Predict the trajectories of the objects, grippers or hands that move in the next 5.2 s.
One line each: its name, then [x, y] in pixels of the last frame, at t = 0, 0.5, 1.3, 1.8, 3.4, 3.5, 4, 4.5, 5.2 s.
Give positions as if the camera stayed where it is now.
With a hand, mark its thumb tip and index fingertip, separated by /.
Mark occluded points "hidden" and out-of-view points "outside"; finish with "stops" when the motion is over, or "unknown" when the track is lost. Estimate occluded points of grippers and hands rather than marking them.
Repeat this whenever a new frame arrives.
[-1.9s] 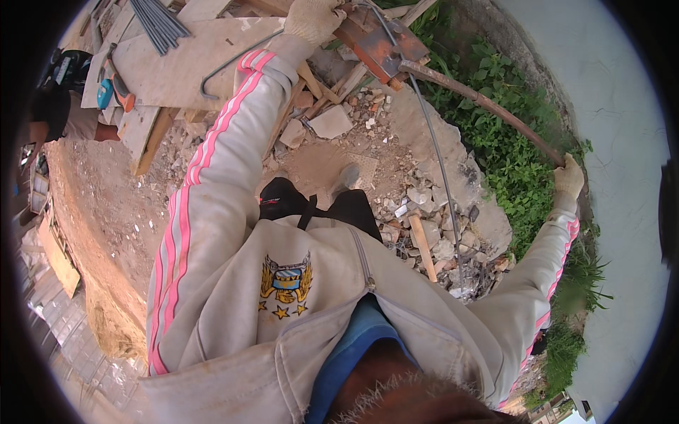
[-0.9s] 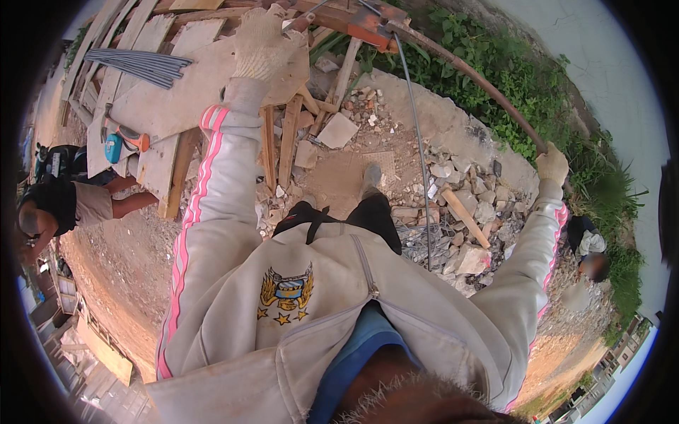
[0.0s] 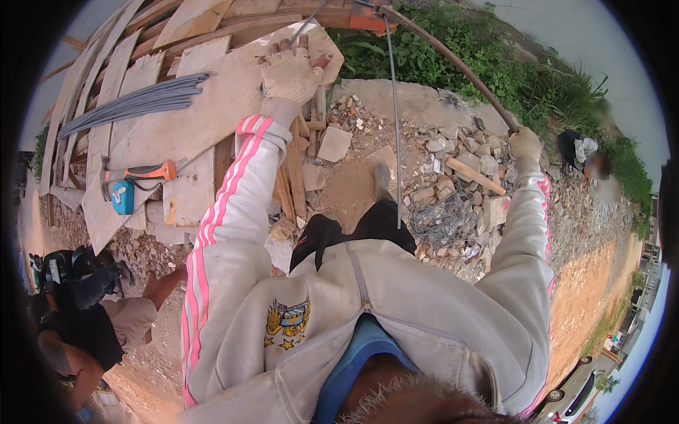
thin gray steel rebar rod: [371, 6] [383, 13] [371, 8] [368, 11] [360, 6] [366, 1] outside outside outside
long rusty rebar bending lever: [458, 64] [454, 72] [451, 84] [449, 89] [451, 99] [466, 102] [502, 54] outside outside
left hand: [324, 60]/[302, 37] [341, 80]/[330, 45] [343, 111]/[341, 65] [334, 100]/[335, 63] [282, 107]/[282, 90] [282, 105]/[281, 91] outside outside unknown
right hand: [513, 132]/[517, 132] [507, 146]/[510, 145] [491, 170]/[495, 166] [480, 173]/[486, 174] [469, 145]/[479, 143] [478, 138]/[488, 135] [473, 116]/[471, 128] [504, 33]/[497, 42] outside

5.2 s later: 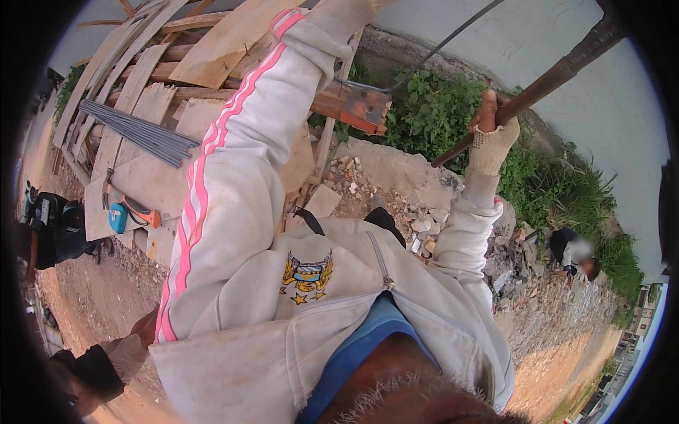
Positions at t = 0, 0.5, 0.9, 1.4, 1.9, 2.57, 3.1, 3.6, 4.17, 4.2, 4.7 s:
thin gray steel rebar rod: [382, 89] [398, 76] [401, 85] [405, 79] [408, 81] [403, 85] [433, 56] [371, 22] [277, 53] [279, 53] [281, 58]
long rusty rebar bending lever: [536, 90] [464, 1] outside outside outside outside outside outside [429, 82] [426, 86] [414, 115]
left hand: outside outside outside outside outside outside/[286, 2] outside [372, 40]/[360, 31] [279, 80]/[262, 73] [279, 81]/[262, 74] [288, 86]/[273, 75]
right hand: [488, 89]/[482, 95] [438, 7]/[432, 13] outside outside outside outside outside [411, 9]/[400, 11] [398, 99]/[397, 94] [397, 101]/[397, 96] [390, 124]/[385, 137]

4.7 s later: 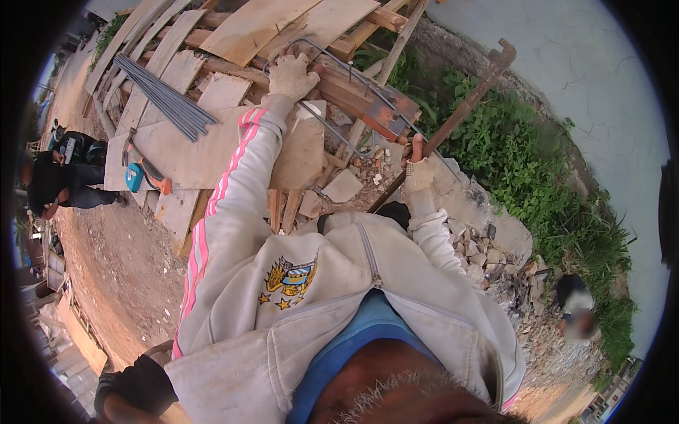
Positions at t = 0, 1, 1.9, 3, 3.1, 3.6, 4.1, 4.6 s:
thin gray steel rebar rod: [313, 43] [327, 46] [326, 52] [306, 39] [307, 40] [362, 92] [364, 89] [360, 87]
long rusty rebar bending lever: [446, 129] [482, 197] [481, 155] [462, 120] [467, 123] [486, 154] [484, 139] [479, 133]
left hand: [318, 73]/[305, 58] [340, 65]/[314, 36] [327, 62]/[307, 43] [288, 49]/[282, 45] [290, 48]/[284, 43] [312, 45]/[292, 39] [322, 36]/[298, 29] [324, 35]/[299, 27]
right hand: [417, 134]/[410, 145] [453, 223]/[463, 234] [493, 179]/[505, 183] [479, 159]/[490, 162] [482, 161]/[493, 165] [502, 174]/[511, 178] [506, 153]/[515, 148] [498, 143]/[508, 135]

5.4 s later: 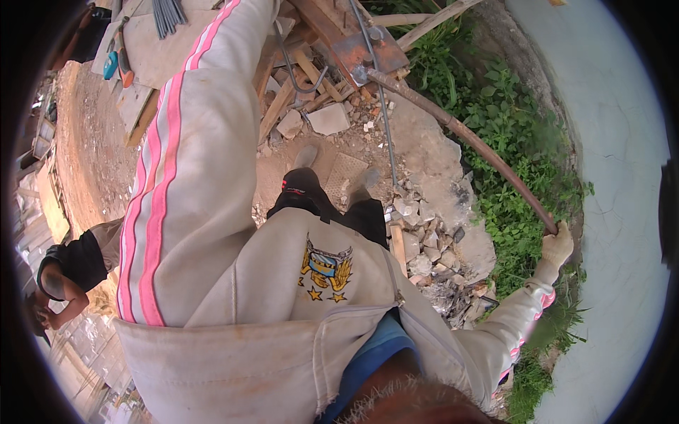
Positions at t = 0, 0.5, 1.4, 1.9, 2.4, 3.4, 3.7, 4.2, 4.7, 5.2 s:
thin gray steel rebar rod: [358, 16] [369, 7] outside outside outside outside outside outside outside outside
long rusty rebar bending lever: [472, 140] [457, 168] [418, 197] [407, 200] [385, 205] [357, 207] [346, 209] [355, 201] [351, 188] [383, 187]
left hand: outside outside outside [321, 30]/[321, 15] [315, 121]/[318, 88] [333, 87]/[344, 75] [330, 89]/[343, 76] [330, 95]/[339, 84] outside outside
right hand: [552, 228]/[555, 230] [485, 282]/[488, 287] [373, 310]/[374, 323] [371, 307]/[373, 319] [336, 306]/[338, 317] [296, 290]/[309, 304] [286, 291]/[293, 306] [300, 285]/[306, 297] [313, 251]/[324, 263] [311, 182]/[313, 190]

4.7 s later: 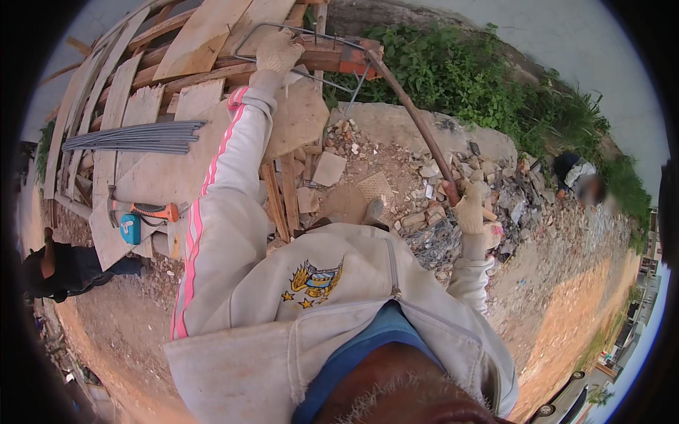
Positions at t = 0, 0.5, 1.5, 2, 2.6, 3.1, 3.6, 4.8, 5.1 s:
thin gray steel rebar rod: [281, 26] [305, 34] [325, 103] [341, 119] [334, 115] [333, 102] [333, 104] [338, 104] [341, 102]
long rusty rebar bending lever: [421, 127] [436, 102] [417, 49] [360, 26] [345, 26] [347, 27] [425, 38] [438, 82] [440, 64]
left hand: [301, 44]/[293, 36] [290, 34]/[290, 26] [264, 72]/[259, 64] [279, 119]/[272, 114] [297, 78]/[290, 70] [306, 66]/[299, 58] stops
right hand: [446, 182]/[455, 189] [404, 141]/[405, 153] [396, 56]/[397, 64] [369, 52]/[370, 53] [366, 55]/[366, 52] [363, 55]/[363, 53] [432, 62]/[437, 66] [463, 95]/[478, 93] [463, 73]/[469, 69]

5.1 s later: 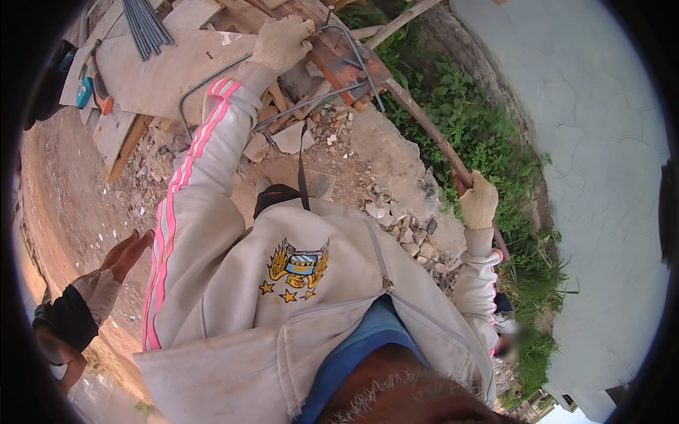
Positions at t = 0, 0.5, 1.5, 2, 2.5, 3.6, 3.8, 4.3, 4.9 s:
thin gray steel rebar rod: [308, 103] [306, 107] [303, 108] [304, 104] [309, 104] [315, 110] [315, 109] [315, 104] [307, 122]
long rusty rebar bending lever: [446, 148] [457, 132] [451, 132] [445, 144] [407, 172] [371, 193] [371, 190] [357, 194] [310, 213]
left hand: [305, 43]/[304, 32] [308, 46]/[307, 37] [304, 46]/[305, 37] [309, 39]/[308, 32] [323, 34]/[321, 30] [334, 36]/[335, 29] [333, 36]/[332, 28] [333, 35]/[332, 25] [341, 39]/[336, 22]
right hand: [458, 177]/[468, 180] [481, 149]/[483, 146] [474, 148]/[475, 143] [463, 166]/[464, 159] [404, 205]/[409, 199] [337, 277]/[337, 286] [337, 278]/[336, 285] [322, 288]/[316, 295] [242, 308]/[234, 314]

